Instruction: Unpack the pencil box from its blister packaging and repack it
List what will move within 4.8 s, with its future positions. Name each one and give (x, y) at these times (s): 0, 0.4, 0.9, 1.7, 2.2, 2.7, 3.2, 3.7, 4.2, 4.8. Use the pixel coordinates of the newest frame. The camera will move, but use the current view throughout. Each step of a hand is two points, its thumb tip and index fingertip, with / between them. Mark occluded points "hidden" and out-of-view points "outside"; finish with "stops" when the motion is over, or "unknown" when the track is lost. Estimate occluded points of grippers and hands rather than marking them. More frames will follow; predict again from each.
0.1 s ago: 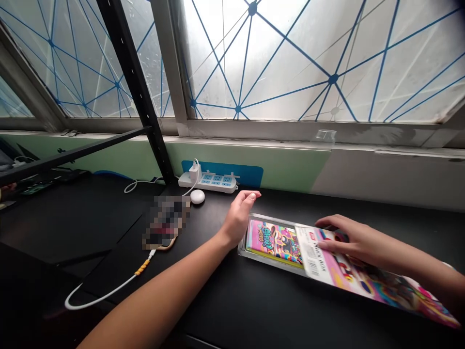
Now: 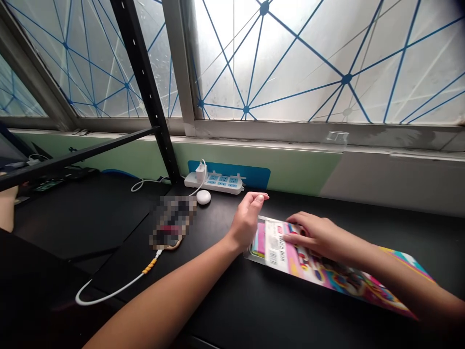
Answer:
colorful pencil box with green interior: (260, 239) hidden hidden (302, 242) (310, 241) (311, 244) (296, 248) hidden hidden (283, 235)
clear plastic blister tray: (254, 247) hidden hidden (305, 245) (313, 245) (313, 244) (296, 249) hidden hidden (284, 237)
printed cardboard backing card: (332, 264) (315, 258) (318, 252) (307, 263) (311, 262) (308, 220) (287, 230) (292, 234) (303, 238) (355, 251)
left hand: (259, 196)/(267, 199) (267, 214)/(267, 212) (287, 226)/(270, 217) (283, 250)/(278, 222) (290, 253)/(290, 218) (292, 235)/(286, 209) (272, 246)/(278, 234) (292, 260)/(280, 219) (293, 261)/(280, 220) (294, 263)/(282, 223)
right hand: (283, 235)/(288, 230) (306, 238)/(301, 220) unknown

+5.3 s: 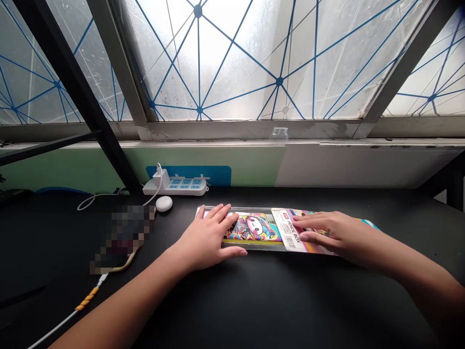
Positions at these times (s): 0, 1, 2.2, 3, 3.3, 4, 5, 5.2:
colorful pencil box with green interior: (246, 228) (240, 218) (239, 222) (241, 221) (242, 220) (237, 221) (262, 285) (262, 287)
clear plastic blister tray: (251, 230) (246, 218) (243, 219) (245, 222) stops
printed cardboard backing card: (328, 232) (313, 300) (249, 272) stops
left hand: (247, 254)/(240, 218) (228, 222)/(228, 208) (233, 227)/(235, 213) (234, 226)/(233, 212) (234, 227)/(233, 212) (228, 226)/(223, 205) (222, 313)/(210, 251) (221, 312)/(207, 247)
right hand: (299, 235)/(288, 228) (252, 310)/(229, 289) (243, 220)/(244, 221) (251, 223)/(254, 210) (249, 223)/(250, 210) (258, 224)/(255, 214) (305, 322)/(295, 272) (316, 320)/(302, 274)

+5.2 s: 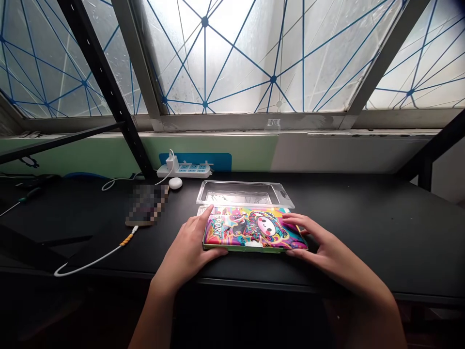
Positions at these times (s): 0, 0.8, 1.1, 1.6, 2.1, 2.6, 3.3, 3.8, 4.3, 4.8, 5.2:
colorful pencil box with green interior: (252, 231) (260, 245) (248, 226) (250, 228) (248, 224) (247, 231) (249, 234) (250, 229) (243, 226) (240, 226) (245, 227)
left hand: (223, 246)/(213, 206) (220, 255)/(206, 204) (218, 243)/(209, 210) (214, 246)/(211, 213) (210, 244)/(209, 212) (214, 245)/(210, 215) (210, 239)/(208, 226) (213, 234)/(209, 212) (213, 237)/(202, 198) (214, 243)/(204, 198) (214, 240)/(208, 204)
right hand: (287, 247)/(282, 224) (305, 218)/(309, 218) (289, 243)/(284, 217) (287, 248)/(283, 218) unknown

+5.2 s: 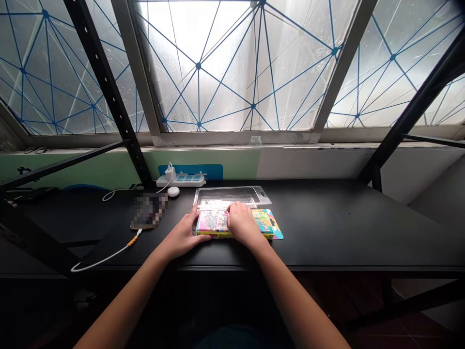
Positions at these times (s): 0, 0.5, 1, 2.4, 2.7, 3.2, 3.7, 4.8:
colorful pencil box with green interior: (234, 224) (235, 224) (237, 226) (229, 198) (234, 198) (227, 197) (225, 199) (224, 211)
clear plastic blister tray: (232, 197) (232, 197) (232, 197) (232, 197) (232, 197) (227, 198) (226, 199) (223, 211)
printed cardboard backing card: (272, 222) (272, 222) (272, 222) (272, 222) (272, 222) (238, 228) (253, 247) (294, 215)
left hand: (209, 236)/(203, 207) (195, 218)/(204, 212) (204, 225)/(204, 209) (208, 200)/(206, 195) (222, 199)/(218, 191) (237, 201)/(232, 190) (235, 201)/(231, 190) (237, 215)/(236, 205)
right hand: (233, 213)/(228, 213) (245, 232)/(237, 232) (271, 246)/(268, 220) (252, 202)/(250, 197) (250, 201)/(251, 199) (232, 238)/(232, 219) (241, 217)/(252, 221) (263, 202)/(272, 208)

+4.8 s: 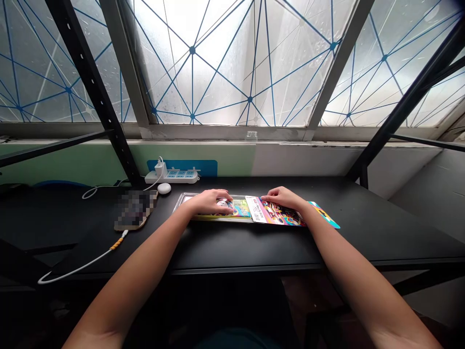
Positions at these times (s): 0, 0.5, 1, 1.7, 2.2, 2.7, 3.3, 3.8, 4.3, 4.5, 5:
colorful pencil box with green interior: (219, 208) (217, 210) (217, 210) (213, 212) (224, 209) hidden hidden (229, 218) (227, 216) (225, 219) (223, 213)
clear plastic blister tray: (218, 208) (217, 211) (216, 210) (211, 208) (222, 211) hidden hidden (232, 219) (229, 217) (227, 220) (225, 211)
printed cardboard backing card: (291, 212) (295, 214) (297, 214) (270, 214) (277, 211) (246, 210) (240, 211) (243, 231) (236, 232) (235, 235) (223, 195)
left hand: (233, 213)/(232, 202) (233, 214)/(231, 204) (233, 214)/(231, 203) (241, 193)/(241, 189) (213, 176)/(218, 182) unknown
right hand: (259, 199)/(268, 205) (264, 201)/(272, 207) (264, 200)/(274, 206) (239, 198)/(243, 199) (252, 207)/(255, 200) (211, 204)/(217, 202) (235, 198)/(243, 196) (236, 230)/(237, 234) (243, 217)/(243, 205) (243, 220)/(245, 206) (237, 220)/(245, 199)

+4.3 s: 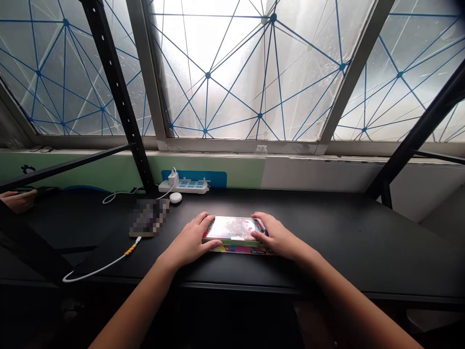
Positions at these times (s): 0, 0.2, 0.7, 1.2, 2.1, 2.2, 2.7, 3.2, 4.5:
colorful pencil box with green interior: (235, 231) (233, 233) (231, 228) (223, 226) (212, 224) (220, 222) (229, 222) (226, 220) (227, 215)
clear plastic blister tray: (237, 233) (235, 235) (232, 227) (224, 226) (211, 225) (220, 224) (229, 224) (228, 221) (233, 216)
printed cardboard backing card: (243, 248) (242, 251) (231, 209) (237, 227) (261, 223) (274, 224) (280, 227) (327, 251) (233, 249)
left hand: (219, 243)/(216, 221) (216, 246)/(215, 221) (214, 243)/(216, 215) (213, 234)/(213, 229) (224, 242)/(220, 212) (224, 241)/(220, 212) (238, 222)/(234, 208) (228, 221)/(228, 207) (223, 210)/(223, 203)
right hand: (251, 233)/(252, 220) (251, 236)/(253, 221) (245, 235)/(253, 214) (250, 244)/(242, 242) (257, 244)/(252, 224) (265, 237)/(263, 227) (243, 239)/(236, 219) (290, 242)/(270, 225) (235, 221)/(231, 218)

